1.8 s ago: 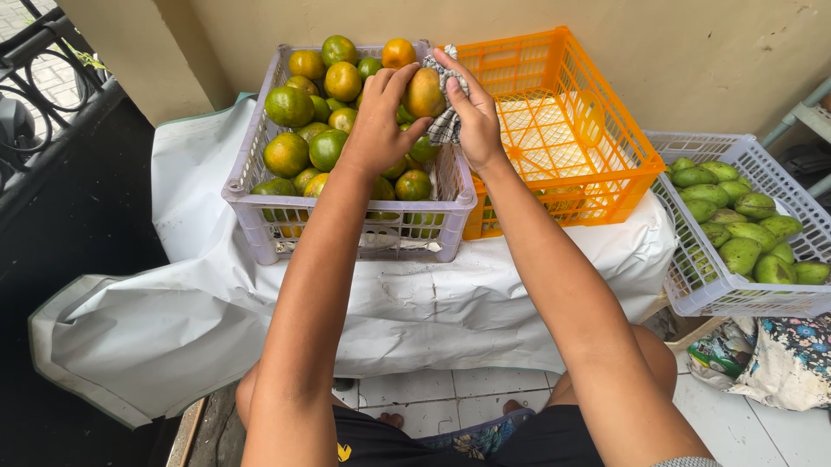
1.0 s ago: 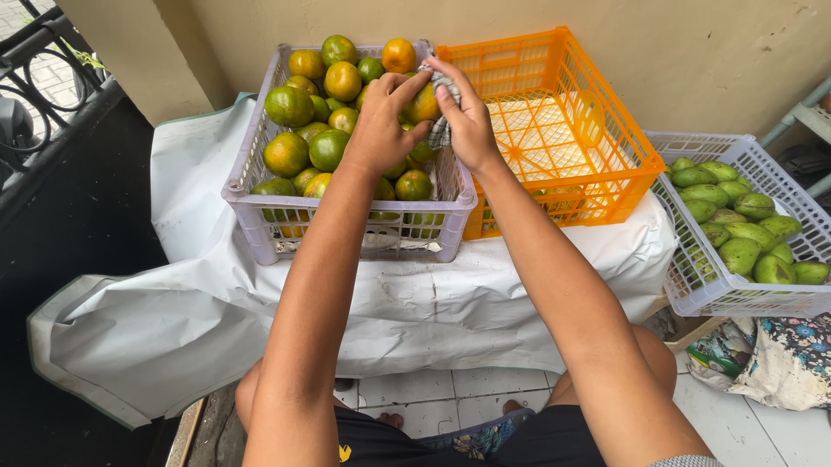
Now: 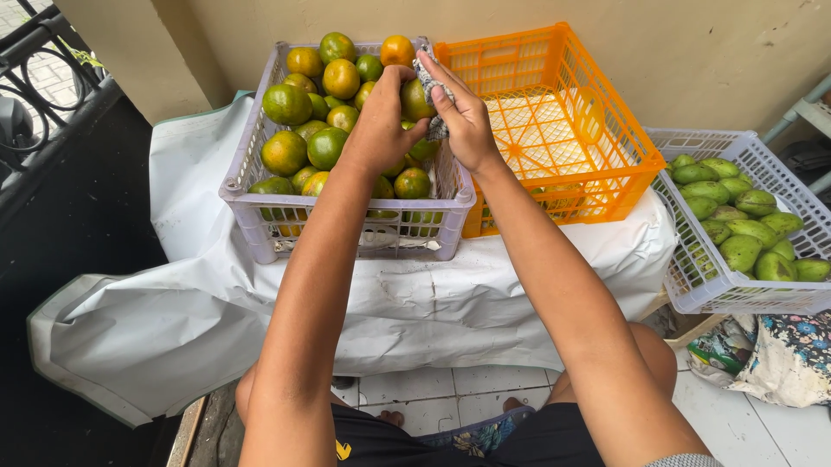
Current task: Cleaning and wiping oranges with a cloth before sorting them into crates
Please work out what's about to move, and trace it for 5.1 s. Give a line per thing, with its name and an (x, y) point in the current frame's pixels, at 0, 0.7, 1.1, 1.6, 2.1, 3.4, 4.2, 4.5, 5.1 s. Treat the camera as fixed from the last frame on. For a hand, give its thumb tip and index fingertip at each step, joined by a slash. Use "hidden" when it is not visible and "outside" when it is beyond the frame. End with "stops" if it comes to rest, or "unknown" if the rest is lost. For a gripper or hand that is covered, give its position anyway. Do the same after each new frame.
yellow-green orange: (417, 99) (429, 98) (430, 98) (438, 98) (423, 96) (442, 96) (442, 97) (438, 96) (446, 98)
checkered cloth: (432, 99) (449, 119) (451, 111) (455, 123) (439, 95) (457, 121) (459, 120) (457, 115) (463, 119)
left hand: (422, 125)/(412, 76) (429, 124)/(424, 74) (429, 125)/(427, 72) (437, 125)/(438, 68) (425, 127)/(416, 69) (435, 125)/(451, 69) (435, 127)/(447, 69) (431, 124)/(441, 70) (440, 127)/(441, 70)
right hand: (432, 90)/(419, 60) (460, 75)/(436, 74) (457, 74)/(437, 56) (464, 74)/(441, 76) (441, 84)/(429, 56) (472, 72)/(450, 74) (471, 74)/(450, 69) (468, 73)/(446, 68) (474, 73)/(454, 73)

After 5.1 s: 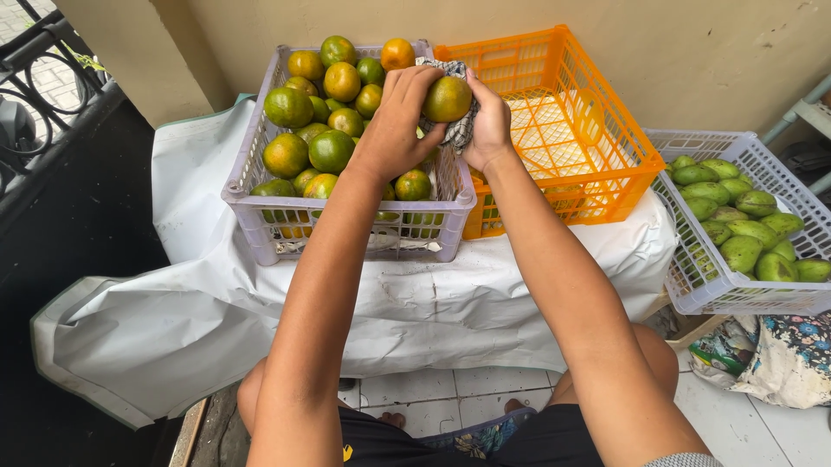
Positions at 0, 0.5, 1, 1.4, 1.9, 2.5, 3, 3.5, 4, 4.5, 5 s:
checkered cloth: (464, 119) (443, 85) (461, 123) (455, 111) (462, 125) (458, 123) (463, 111) (451, 98) (464, 119) (459, 112) (448, 82)
left hand: (440, 128)/(441, 70) (427, 124)/(426, 70) (444, 125)/(452, 72) (432, 123)/(436, 72) (442, 126)/(460, 73) (440, 124)/(432, 69) (440, 115)/(433, 55) (429, 126)/(420, 67) (449, 121)/(454, 66) (446, 122)/(435, 57) (429, 123)/(434, 59)
right hand: (474, 74)/(454, 73) (451, 82)/(435, 60) (473, 74)/(453, 76) (464, 76)/(441, 75) (477, 74)/(457, 75) (470, 74)/(450, 76) (477, 69)/(457, 60) (457, 80)/(437, 74) (476, 73)/(454, 68) (467, 75)/(448, 77) (454, 82)/(443, 63)

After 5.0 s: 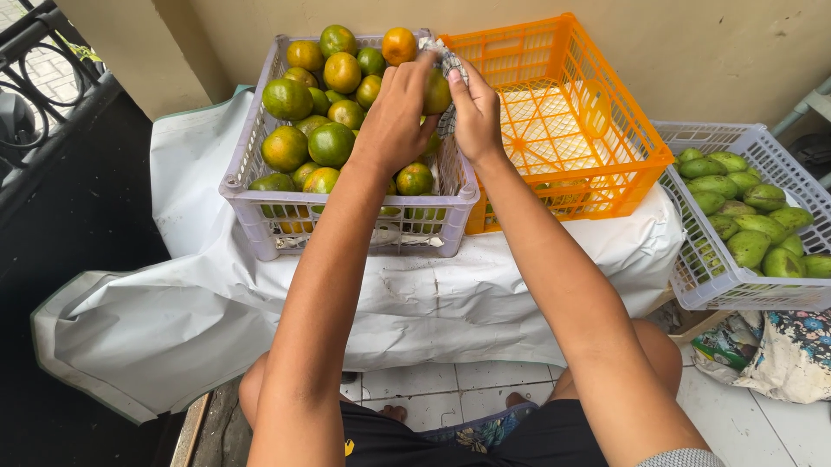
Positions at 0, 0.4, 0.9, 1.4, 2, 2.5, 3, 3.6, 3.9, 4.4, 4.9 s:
yellow-green orange: (435, 92) (447, 92) (441, 90) (438, 98) (448, 92) (442, 83) (450, 97) (438, 87) (426, 91) (443, 93) (420, 82)
checkered cloth: (448, 75) (465, 115) (460, 106) (453, 92) (463, 115) (461, 106) (461, 123) (456, 104) (435, 65) (450, 123) (429, 58)
left hand: (429, 117)/(434, 52) (447, 120)/(446, 69) (437, 121)/(443, 63) (433, 126)/(436, 73) (443, 121)/(452, 61) (439, 114)/(438, 55) (437, 126)/(459, 72) (442, 117)/(436, 60) (430, 119)/(402, 50) (426, 122)/(443, 69) (434, 114)/(396, 37)
right hand: (454, 75)/(443, 56) (472, 69)/(453, 70) (472, 68)/(452, 64) (460, 74)/(441, 71) (476, 71)/(456, 68) (475, 65)/(454, 55) (474, 73)/(456, 72) (469, 66)/(445, 65) (440, 80)/(427, 55) (469, 63)/(447, 72) (441, 73)/(423, 46)

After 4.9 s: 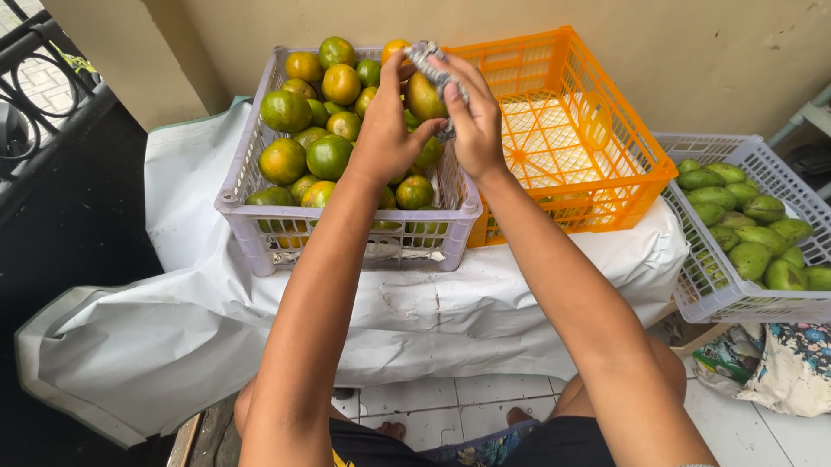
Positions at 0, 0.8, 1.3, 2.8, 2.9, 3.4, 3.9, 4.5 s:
checkered cloth: (435, 73) (451, 70) (460, 74) (456, 73) (458, 72) (452, 70) (432, 75) (451, 84)
left hand: (439, 127)/(402, 51) (438, 118)/(403, 35) (441, 118)/(405, 33) (435, 119)/(402, 38) (435, 118)/(401, 37) (438, 120)/(400, 36) (433, 124)/(400, 49) (437, 124)/(409, 42)
right hand: (447, 87)/(430, 60) (460, 69)/(440, 46) (473, 77)/(451, 62) (472, 65)/(451, 53) (470, 63)/(445, 46) (462, 72)/(441, 49) (442, 80)/(421, 54) (466, 72)/(438, 68)

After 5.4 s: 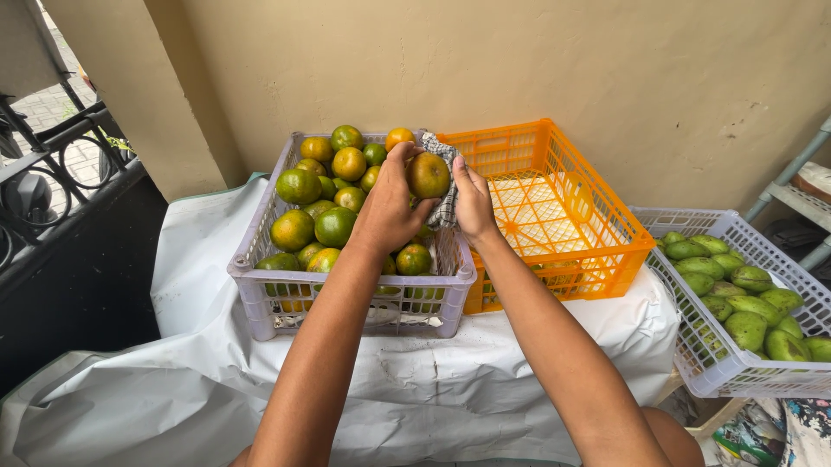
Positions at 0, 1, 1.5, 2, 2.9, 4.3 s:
checkered cloth: (447, 171) (429, 173) (447, 170) (437, 162) (448, 191) (432, 178)
left hand: (434, 201)/(411, 144) (432, 194)/(412, 159) (435, 200)/(424, 156) (429, 201)/(416, 162) (422, 194)/(435, 157) (429, 195)/(394, 142)
right hand: (457, 160)/(434, 155) (433, 176)/(417, 153) (454, 157)/(436, 159) (437, 164)/(429, 149) (456, 158)/(442, 154) (428, 174)/(419, 164)

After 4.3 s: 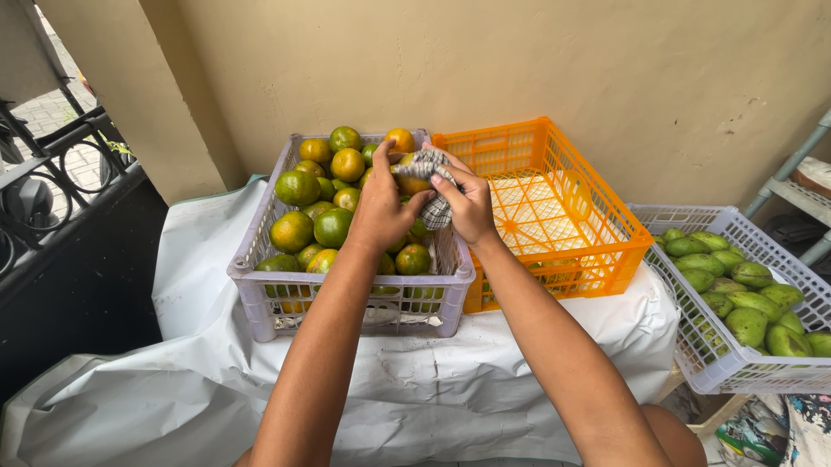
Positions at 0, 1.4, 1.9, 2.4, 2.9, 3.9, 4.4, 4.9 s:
yellow-green orange: (414, 176) (418, 166) (441, 205) (429, 196) (418, 192) (414, 180) (431, 183) (414, 179)
checkered cloth: (430, 179) (453, 187) (475, 154) (472, 145) (451, 153) (423, 156) (448, 168) (433, 174)
left hand: (427, 196)/(391, 143) (425, 187)/(407, 138) (454, 227)/(455, 179) (436, 219)/(447, 173) (424, 213)/(428, 170) (429, 200)/(403, 158) (442, 209)/(425, 161) (423, 199)/(410, 151)
right hand: (425, 175)/(417, 165) (476, 150)/(461, 160) (497, 142)/(492, 126) (503, 149)/(547, 138) (454, 173)/(435, 179) (434, 181)/(422, 160) (456, 158)/(443, 155) (428, 174)/(424, 146)

